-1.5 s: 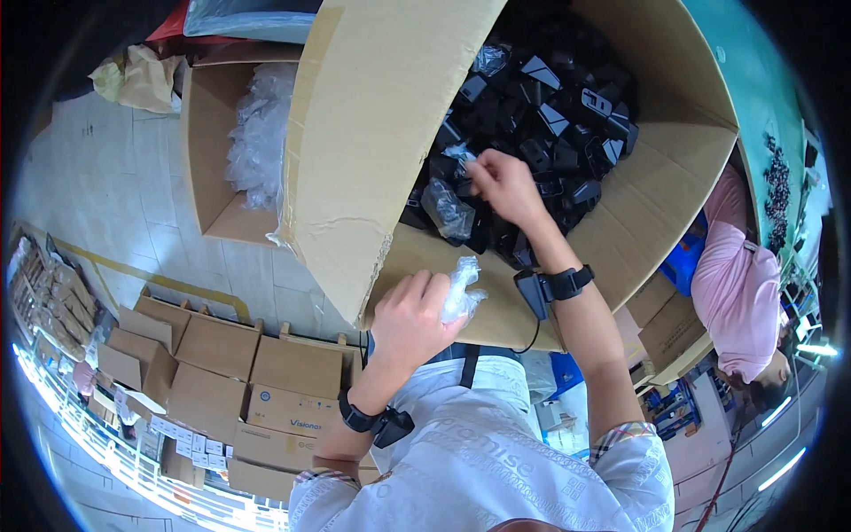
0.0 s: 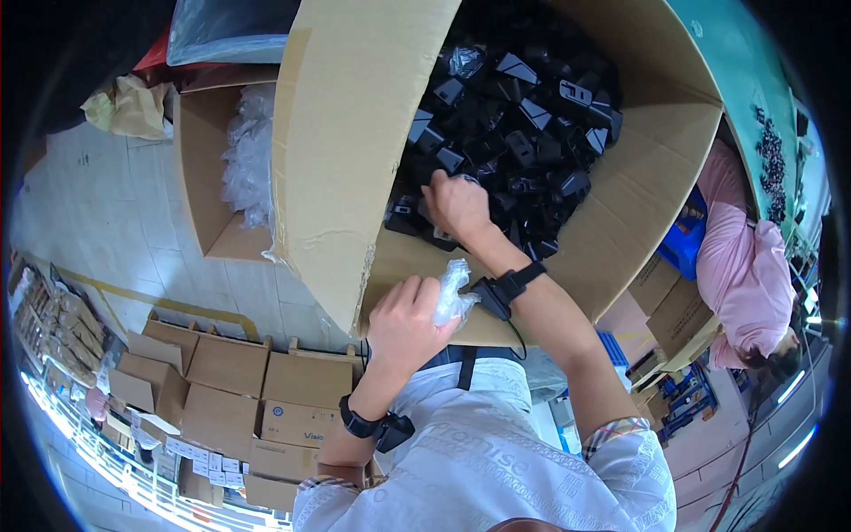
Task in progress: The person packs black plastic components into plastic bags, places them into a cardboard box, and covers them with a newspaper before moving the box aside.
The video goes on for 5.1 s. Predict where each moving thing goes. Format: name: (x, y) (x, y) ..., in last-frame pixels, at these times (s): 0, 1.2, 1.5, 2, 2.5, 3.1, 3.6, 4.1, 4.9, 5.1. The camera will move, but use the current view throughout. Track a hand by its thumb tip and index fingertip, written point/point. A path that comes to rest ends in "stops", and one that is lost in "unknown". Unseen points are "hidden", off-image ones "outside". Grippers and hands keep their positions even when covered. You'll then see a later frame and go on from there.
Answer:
crumpled wad of clear plastic bags: (453, 293) (457, 295) (454, 295) (456, 295) (455, 294) (448, 288) (422, 273) (418, 286) (428, 286) (432, 282)
small clear plastic bag: hidden (481, 216) (481, 219) (482, 223) (482, 227) (513, 243) hidden hidden hidden hidden
left hand: (449, 312)/(434, 297) (455, 314)/(437, 299) (450, 312)/(435, 299) (451, 312)/(434, 300) (455, 313)/(437, 298) (463, 298)/(444, 253) (418, 268)/(424, 247) (412, 287)/(421, 270) (423, 291)/(428, 276) (431, 291)/(433, 275)
right hand: (424, 193)/(441, 188) (497, 206)/(509, 210) (453, 225)/(443, 206) (453, 219)/(454, 217) (507, 205)/(513, 210) (527, 218)/(530, 210) (543, 213)/(549, 194) (508, 169)/(533, 155) (455, 187)/(458, 175) (533, 179)/(551, 173)

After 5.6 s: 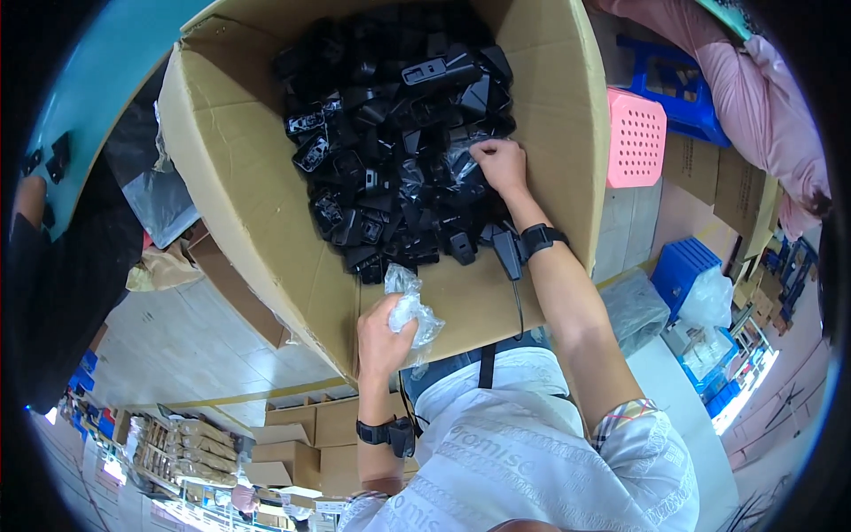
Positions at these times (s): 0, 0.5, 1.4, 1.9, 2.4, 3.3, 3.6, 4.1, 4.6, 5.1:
small clear plastic bag: (463, 160) (460, 182) (446, 173) (462, 189) (439, 188) (426, 216) (407, 209) (401, 202) (477, 233) (470, 222)
right hand: (471, 150)/(477, 144) (486, 167)/(478, 169) (453, 156)/(467, 156) (484, 180)/(488, 173) (466, 176)/(467, 165) (434, 187)/(437, 173) (412, 174)/(418, 165) (414, 169)/(419, 165) (477, 197)/(474, 185) (465, 182)/(462, 167)

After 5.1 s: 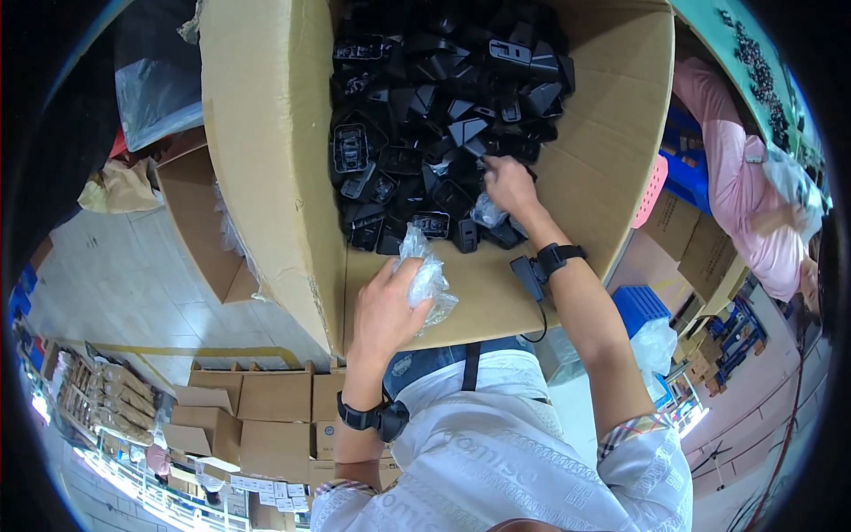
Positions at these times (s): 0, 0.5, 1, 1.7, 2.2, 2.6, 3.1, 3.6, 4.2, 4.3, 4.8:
crumpled wad of clear plastic bags: (425, 275) (425, 277) (422, 278) (419, 245) (391, 225) (420, 237) (417, 241) (449, 248) (493, 265) (502, 255) (438, 293)
small clear plastic bag: (488, 210) (488, 210) (502, 206) (484, 232) (479, 230) (475, 227) (481, 235) (499, 218) (528, 201) (535, 199) hidden
left hand: (422, 297)/(420, 269) (424, 296)/(420, 270) (424, 296)/(419, 270) (428, 287)/(423, 234) (409, 227)/(406, 224) (426, 239)/(425, 225) (471, 241)/(451, 210) (500, 271)/(510, 249) (557, 285)/(554, 272) (564, 272)/(560, 260) (442, 261)/(433, 188)
right hand: (485, 171)/(485, 157) (482, 173)/(483, 172) (535, 178)/(529, 169) (461, 171)/(459, 167) (467, 172)/(470, 169) (467, 169)/(467, 166) (461, 171)/(463, 172) (491, 182)/(493, 181) (546, 151)/(560, 164) (553, 152)/(566, 164) (428, 223)/(437, 181)

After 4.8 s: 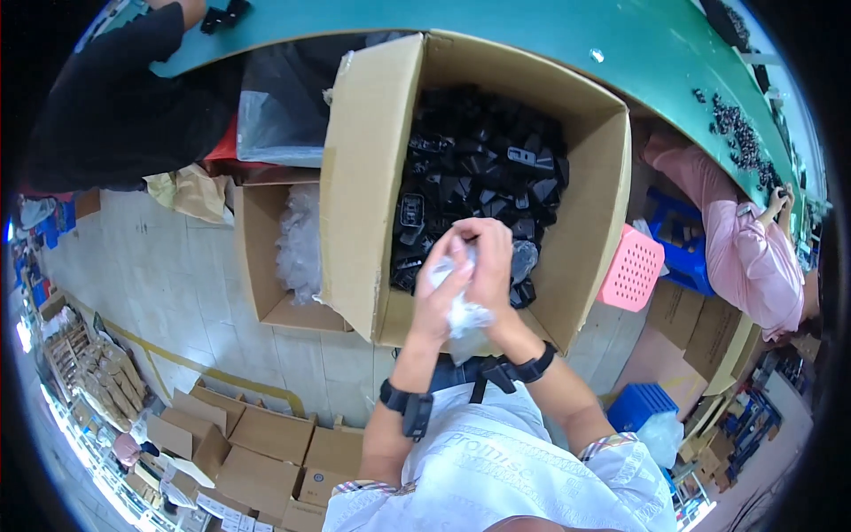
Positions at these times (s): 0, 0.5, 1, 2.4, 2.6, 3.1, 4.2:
crumpled wad of clear plastic bags: (459, 293) (239, 284) hidden hidden hidden hidden hidden
pink plastic stool: (633, 269) (633, 269) (633, 269) (637, 254) (647, 241) (670, 247) hidden
left hand: (464, 265)/(464, 232) (241, 269)/(235, 274) (258, 285)/(251, 282) (618, 255)/(610, 248) (596, 244)/(585, 240) (636, 182)/(632, 178) (522, 156)/(489, 148)
right hand: (459, 249)/(467, 224) (431, 294)/(439, 263) (585, 329)/(590, 314) (638, 292)/(637, 296) (643, 249)/(640, 255) (635, 214)/(633, 216) (686, 178)/(678, 169)

